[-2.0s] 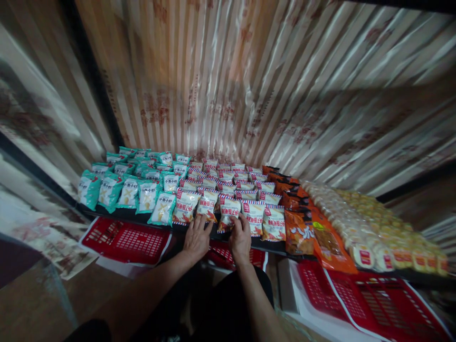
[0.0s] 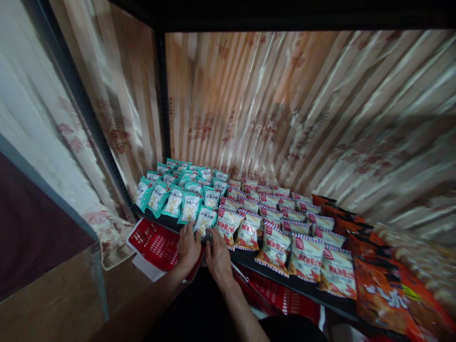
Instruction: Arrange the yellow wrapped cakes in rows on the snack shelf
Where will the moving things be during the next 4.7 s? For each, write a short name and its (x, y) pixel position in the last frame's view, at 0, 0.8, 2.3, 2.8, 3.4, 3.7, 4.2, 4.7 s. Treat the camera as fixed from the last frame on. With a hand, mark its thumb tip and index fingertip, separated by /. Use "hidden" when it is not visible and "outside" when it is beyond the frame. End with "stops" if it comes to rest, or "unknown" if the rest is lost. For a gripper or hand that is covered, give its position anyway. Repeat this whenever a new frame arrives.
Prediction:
left hand: (197, 231)/(195, 222) (196, 232)/(197, 221) (207, 232)/(212, 225) (210, 232)/(214, 222) (209, 233)/(214, 221) (197, 227)/(196, 214) (195, 220)/(190, 205) (193, 215)/(193, 201)
right hand: (210, 242)/(208, 229) (207, 240)/(205, 225) (222, 239)/(217, 225) (226, 229)/(223, 213) (222, 228)/(218, 216) (199, 212)/(198, 201) (192, 202)/(194, 193) (197, 204)/(198, 195)

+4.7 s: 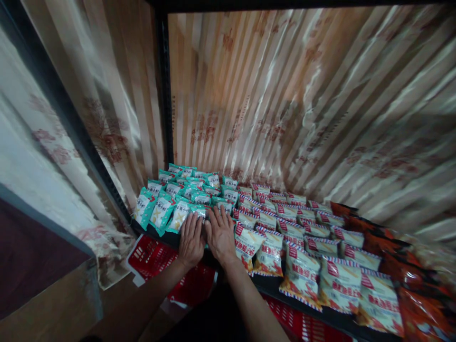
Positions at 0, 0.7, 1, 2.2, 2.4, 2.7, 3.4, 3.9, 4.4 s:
left hand: (203, 234)/(202, 219) (211, 254)/(215, 237) (226, 270)/(237, 256) (239, 270)/(243, 253) (240, 269)/(245, 252) (241, 269)/(245, 252) (245, 270)/(250, 253) (252, 288)/(259, 270) (272, 299)/(274, 279)
right hand: (207, 223)/(207, 210) (243, 261)/(249, 242) (261, 272)/(271, 256) (250, 258)/(254, 241) (250, 257)/(253, 240) (252, 258)/(255, 241) (261, 265)/(263, 248) (283, 291)/(293, 273) (302, 305)/(308, 286)

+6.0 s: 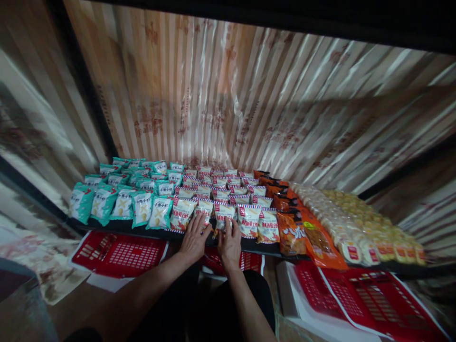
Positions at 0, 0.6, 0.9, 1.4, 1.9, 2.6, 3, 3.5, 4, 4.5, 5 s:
left hand: (202, 237)/(211, 226) (211, 246)/(223, 231) (216, 246)/(227, 232) (219, 246)/(232, 233) (226, 242)/(236, 231) (229, 234)/(235, 226) (228, 235)/(237, 227) (231, 245)/(236, 232) (228, 251)/(230, 233) (195, 235)/(194, 219) (166, 230)/(168, 214)
right hand: (221, 231)/(226, 218) (238, 238)/(246, 225) (240, 233)/(246, 221) (242, 230)/(248, 219) (244, 231)/(251, 218) (244, 229)/(250, 217) (244, 230)/(251, 218) (241, 233)/(249, 222) (232, 233)/(239, 222) (197, 234)/(200, 220) (179, 228)/(179, 213)

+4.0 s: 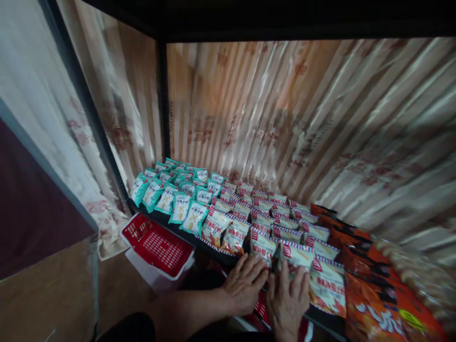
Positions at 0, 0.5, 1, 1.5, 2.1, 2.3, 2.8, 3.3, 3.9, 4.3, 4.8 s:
left hand: (263, 294)/(270, 272) (226, 256)/(228, 238) (197, 238)/(202, 223) (193, 234)/(201, 222) (192, 241)/(197, 227) (192, 241)/(196, 226) (190, 239)/(195, 225) (188, 244)/(197, 228) (189, 245)/(198, 229) (188, 245)/(197, 229) (179, 219)/(180, 206)
right hand: (272, 275)/(286, 265) (229, 257)/(236, 242) (210, 242)/(214, 227) (209, 240)/(213, 225) (199, 242)/(202, 227) (194, 238)/(196, 225) (192, 236)/(195, 224) (208, 240)/(212, 228) (208, 239)/(211, 227) (207, 242)/(209, 227) (194, 235)/(194, 222)

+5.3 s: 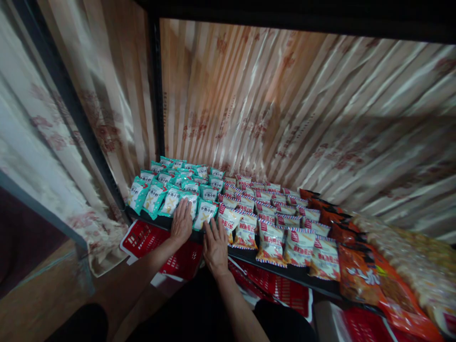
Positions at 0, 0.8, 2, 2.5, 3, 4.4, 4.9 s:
left hand: (189, 216)/(191, 202) (190, 217)/(192, 202) (188, 216)/(188, 202) (207, 234)/(212, 219) (222, 244)/(228, 230) (237, 251)/(238, 234) unknown
right hand: (208, 236)/(205, 222) (212, 237)/(207, 222) (213, 235)/(213, 221) (222, 235)/(222, 221) (231, 239)/(231, 225) (236, 246)/(236, 230) unknown

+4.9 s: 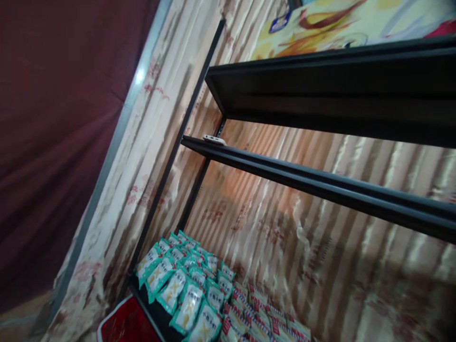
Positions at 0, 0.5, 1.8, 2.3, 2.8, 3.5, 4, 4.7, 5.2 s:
smartphone in a white case: (214, 141) (214, 141) (215, 141) (214, 141) (219, 146) (275, 296) outside outside outside

